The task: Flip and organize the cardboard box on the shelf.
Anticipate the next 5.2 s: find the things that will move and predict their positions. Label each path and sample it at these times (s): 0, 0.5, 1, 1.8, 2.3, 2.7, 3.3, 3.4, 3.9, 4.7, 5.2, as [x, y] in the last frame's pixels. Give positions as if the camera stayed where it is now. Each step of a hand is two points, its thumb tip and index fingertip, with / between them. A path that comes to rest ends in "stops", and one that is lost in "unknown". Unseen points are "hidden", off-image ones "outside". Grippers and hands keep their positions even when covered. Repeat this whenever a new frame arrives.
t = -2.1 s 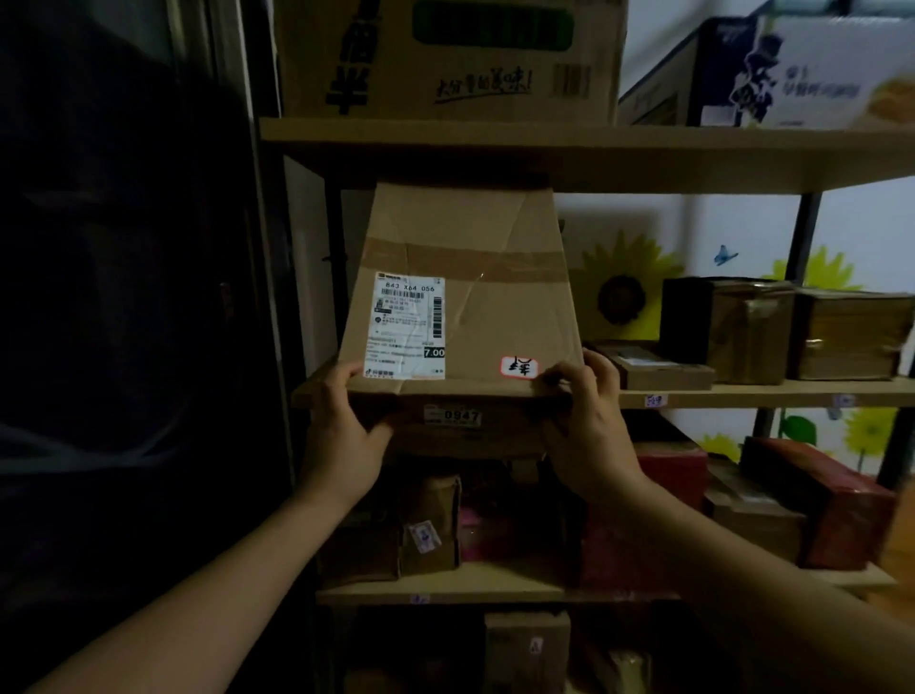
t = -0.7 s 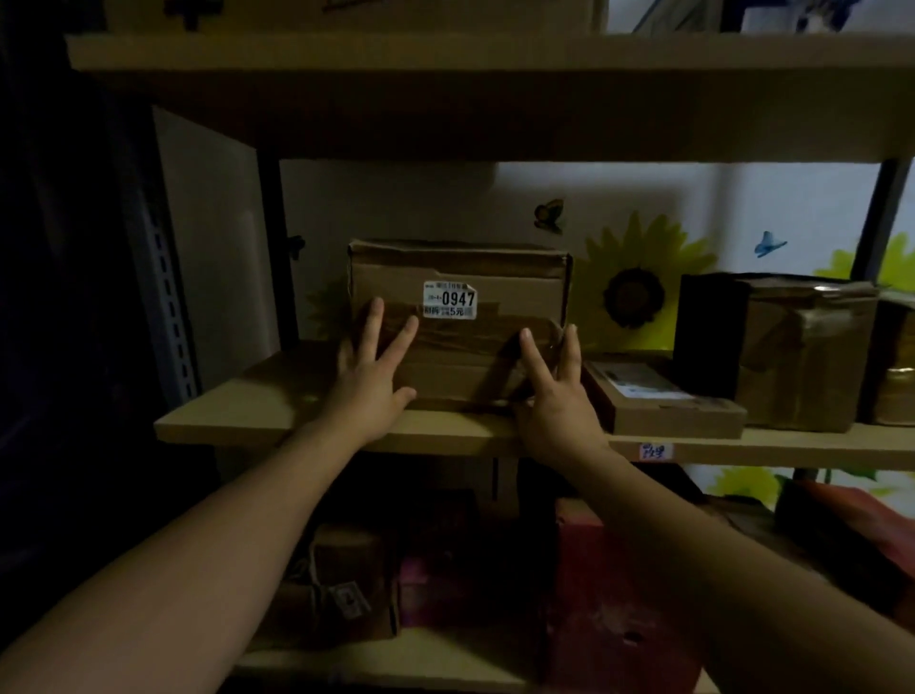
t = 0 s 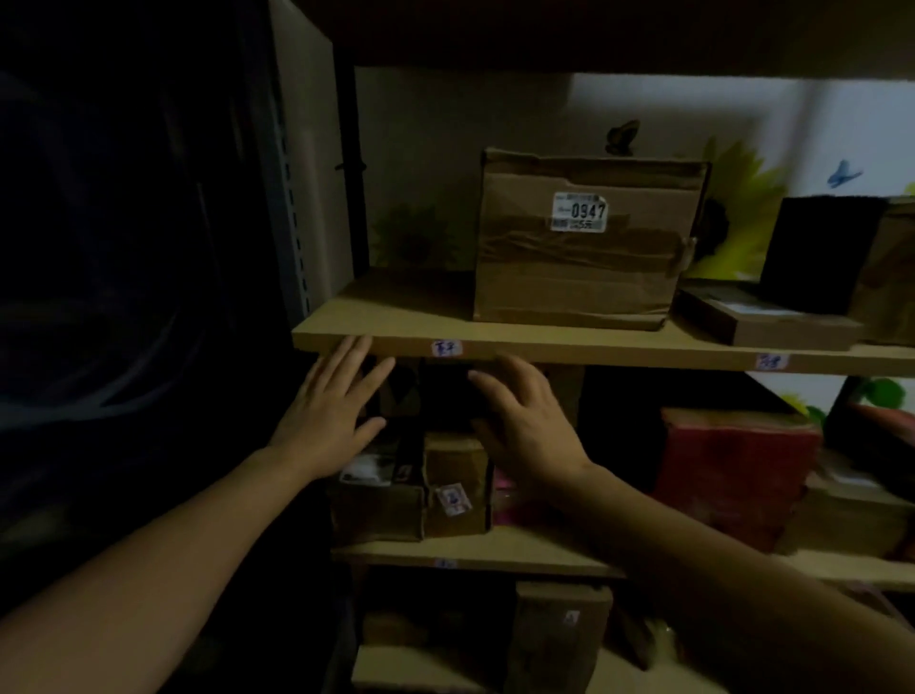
small flat cardboard box with white label: [379, 489] [372, 482] [377, 477] [374, 444] [366, 461] [377, 501] [376, 502] [376, 493] [381, 478] [366, 476] [366, 476]
narrow worn cardboard box: [456, 479] [456, 479] [456, 479] [456, 479] [456, 479] [456, 479] [456, 479] [456, 479] [456, 479] [463, 473] [457, 510]
left hand: [385, 413]/[383, 345] [349, 501]/[354, 443] [355, 530]/[347, 493] [309, 546]/[284, 499] [301, 559]/[284, 504] [332, 549]/[328, 519] [348, 609]/[345, 531] [352, 594]/[348, 515] [367, 540]/[360, 473] [451, 485]/[429, 445] [436, 535]/[415, 468]
right hand: [477, 423]/[471, 363] [384, 515]/[389, 472] [382, 533]/[386, 490] [381, 547]/[409, 481] [382, 562]/[416, 494] [393, 552]/[395, 521] [386, 614]/[385, 538] [381, 596]/[387, 523] [396, 548]/[395, 496] [477, 493]/[499, 452] [486, 540]/[507, 476]

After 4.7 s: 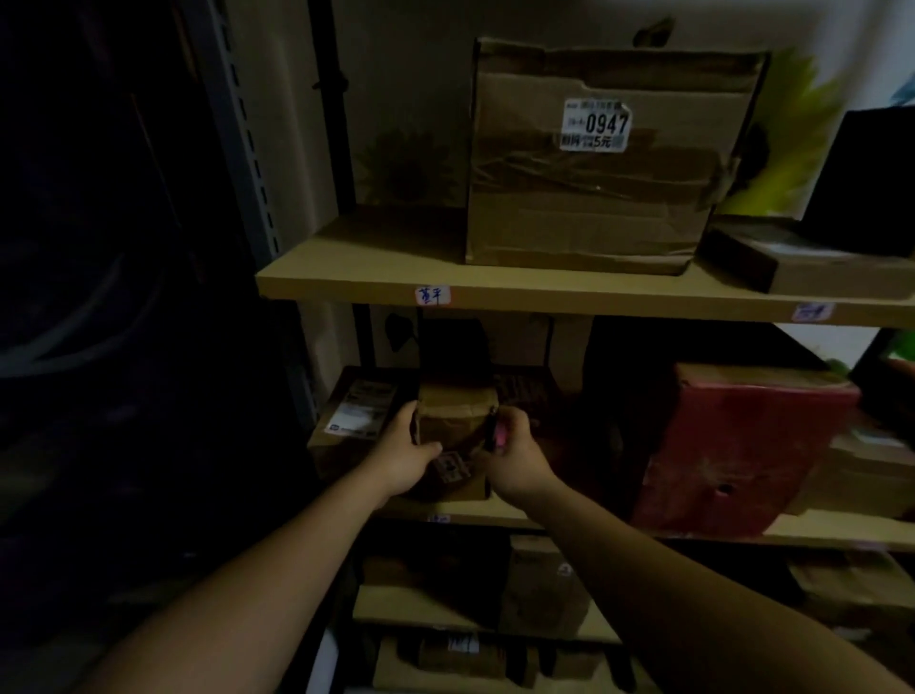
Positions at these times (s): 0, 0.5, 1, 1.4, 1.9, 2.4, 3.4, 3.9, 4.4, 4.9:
narrow worn cardboard box: [456, 429] [444, 476] [414, 579] [527, 631] [526, 635] [559, 611] [589, 626] [441, 486] [431, 465] [443, 435]
left hand: [442, 443]/[420, 400] [421, 499]/[400, 427] [355, 611]/[364, 505] [412, 667]/[409, 586] outside/[392, 594] outside/[308, 664] [529, 668]/[496, 542] [411, 513]/[393, 436] [402, 468]/[415, 436] [419, 448]/[436, 404]
right hand: [470, 451]/[495, 408] [475, 505]/[500, 437] [412, 635]/[461, 522] outside/[636, 649] outside/[699, 689] outside/[664, 646] outside/[620, 624] [473, 523]/[461, 470] [455, 480]/[444, 439] [472, 439]/[476, 394]

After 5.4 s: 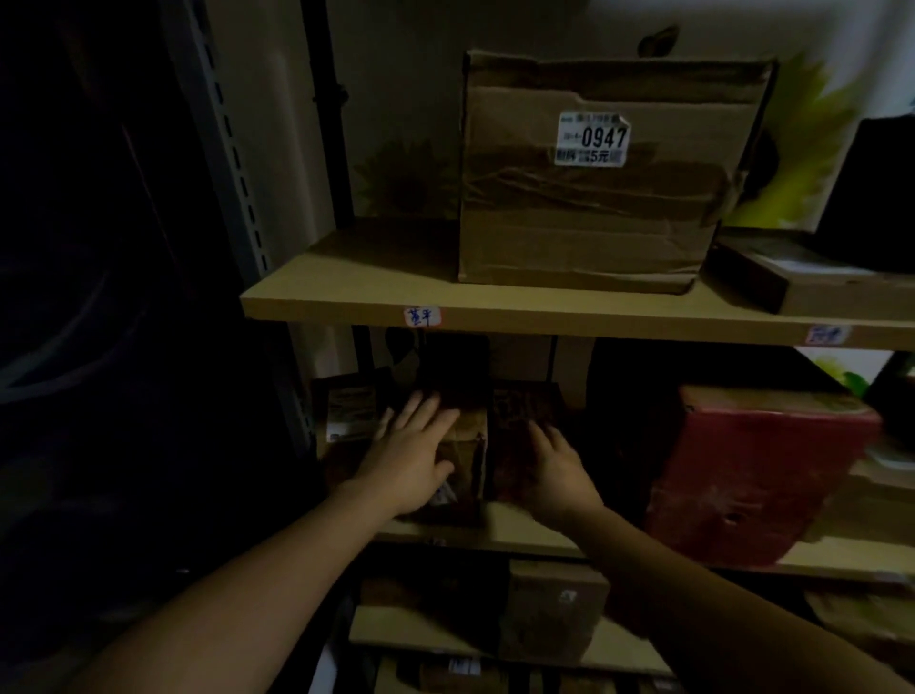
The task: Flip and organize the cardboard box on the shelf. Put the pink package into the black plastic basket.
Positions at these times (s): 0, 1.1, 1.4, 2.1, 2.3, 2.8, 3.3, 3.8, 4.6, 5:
narrow worn cardboard box: [449, 444] [434, 429] [438, 427] [431, 447] stops
pink package: [522, 432] [537, 448] [541, 477] [574, 522] [582, 546] hidden hidden hidden hidden hidden
left hand: [450, 454]/[458, 399] [499, 483]/[501, 433] [491, 512]/[497, 444] [548, 595]/[517, 526] [538, 643]/[493, 556] unknown
right hand: [506, 480]/[529, 416] [576, 492]/[556, 467] [585, 541]/[566, 504] [622, 601]/[619, 573] [630, 661]/[676, 571] unknown

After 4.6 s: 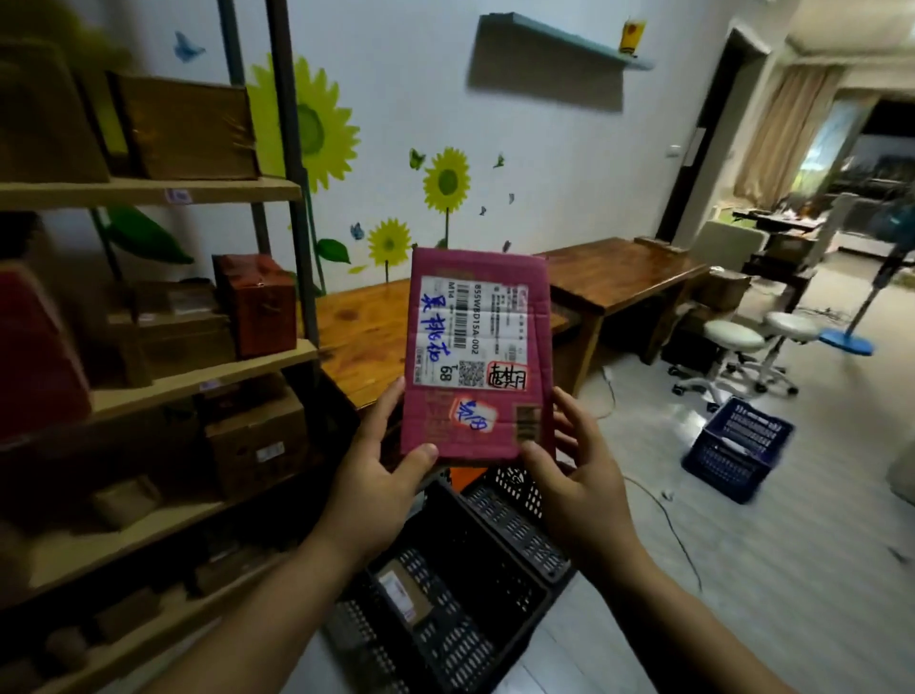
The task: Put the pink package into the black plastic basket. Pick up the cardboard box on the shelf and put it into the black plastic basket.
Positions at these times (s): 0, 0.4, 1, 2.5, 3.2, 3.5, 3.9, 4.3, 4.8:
pink package: [479, 355] [426, 359] [424, 417] [430, 552] [421, 546] stops
large cardboard box with red sides: [36, 351] [36, 351] [36, 351] [36, 351] [36, 351] [36, 351] [36, 351] [36, 351] outside
left hand: [429, 439]/[407, 374] [401, 406]/[382, 363] [428, 447]/[410, 421] [441, 583]/[419, 566] [416, 538]/[378, 524] [369, 524]/[317, 511] [77, 470]/outside outside outside
right hand: [518, 439]/[543, 383] [453, 394]/[468, 361] [456, 430]/[452, 412] [450, 568]/[444, 555] [447, 517]/[439, 491] [407, 490]/[386, 458] [210, 443]/[186, 396] [32, 371]/[31, 322] outside

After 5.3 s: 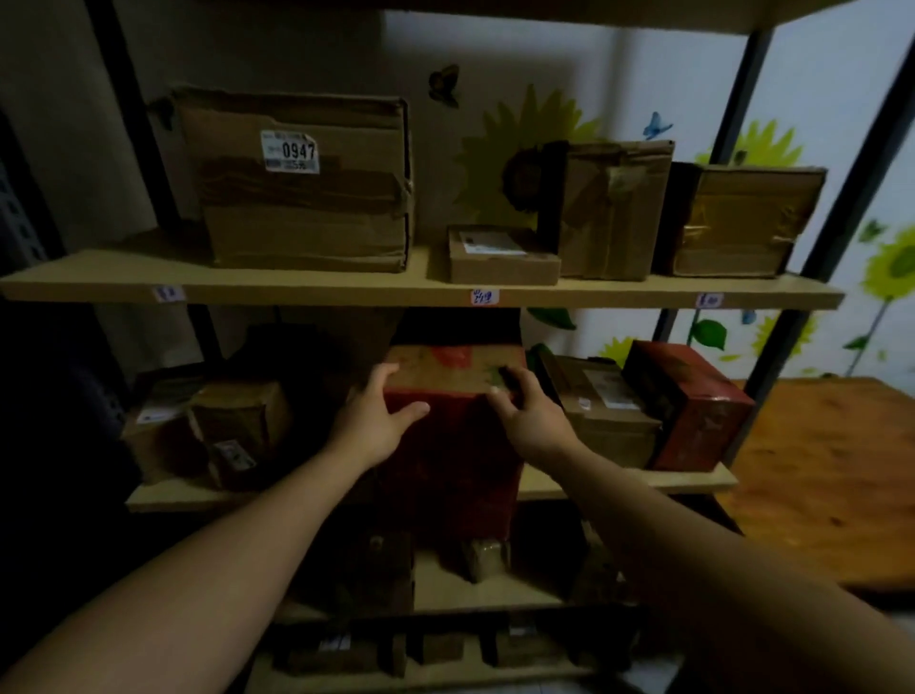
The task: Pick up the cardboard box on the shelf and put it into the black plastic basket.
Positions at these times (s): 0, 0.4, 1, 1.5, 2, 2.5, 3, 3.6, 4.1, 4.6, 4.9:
large cardboard box with red sides: [452, 429] [438, 463] [447, 538] [457, 516] [453, 507] [427, 509] [414, 502] [444, 520] [614, 572] outside hidden
left hand: [424, 397]/[396, 361] [398, 530]/[358, 445] [421, 563]/[337, 471] [426, 550]/[420, 464] [424, 549]/[400, 461] [350, 528]/[321, 482] [338, 537]/[312, 485] [385, 651]/[321, 556] outside/[419, 621] outside unknown
right hand: [490, 384]/[505, 361] [455, 499]/[502, 448] [487, 581]/[537, 500] [548, 549]/[591, 498] [522, 530]/[549, 459] [535, 542]/[525, 442] [479, 533]/[521, 498] [509, 623]/[558, 527] outside/[792, 613] unknown

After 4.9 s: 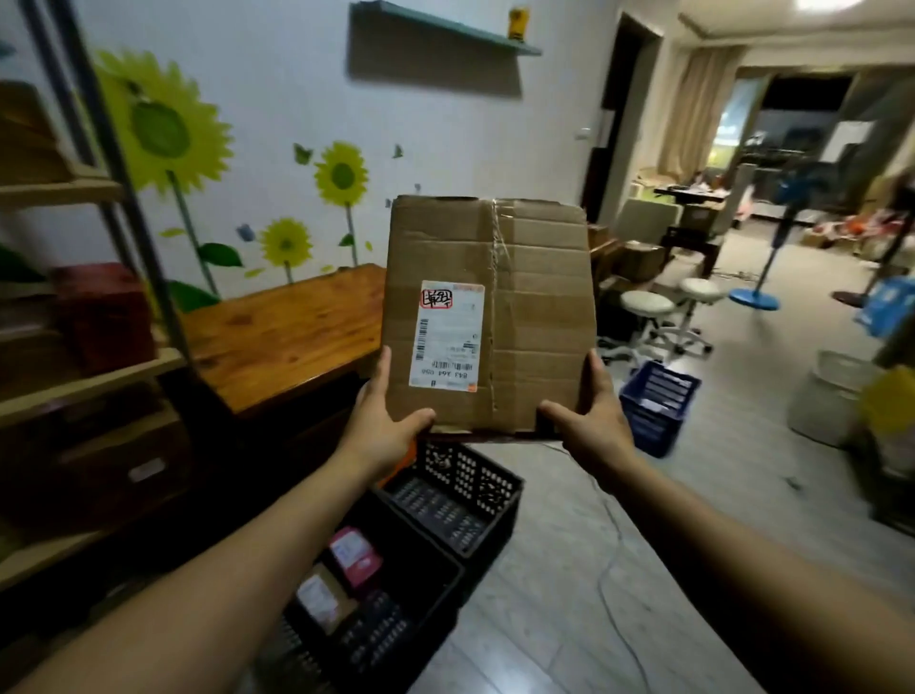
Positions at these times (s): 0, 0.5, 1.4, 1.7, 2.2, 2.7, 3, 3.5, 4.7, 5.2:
large cardboard box with red sides: [489, 318] [513, 291] [464, 350] [455, 403] [439, 462] [432, 483] [432, 472] [453, 413] hidden hidden
left hand: [434, 409]/[384, 342] [480, 351]/[442, 309] [478, 390]/[441, 379] [460, 437]/[432, 435] [443, 493]/[419, 492] [439, 520]/[419, 514] [437, 501]/[414, 500] [404, 409]/[373, 405] outside outside
right hand: [535, 404]/[589, 345] [548, 343]/[578, 306] [496, 363]/[483, 348] [482, 407]/[474, 394] [466, 462]/[463, 449] [461, 489]/[458, 476] [456, 477]/[454, 466] [436, 391]/[435, 390] [107, 332]/[89, 317] outside

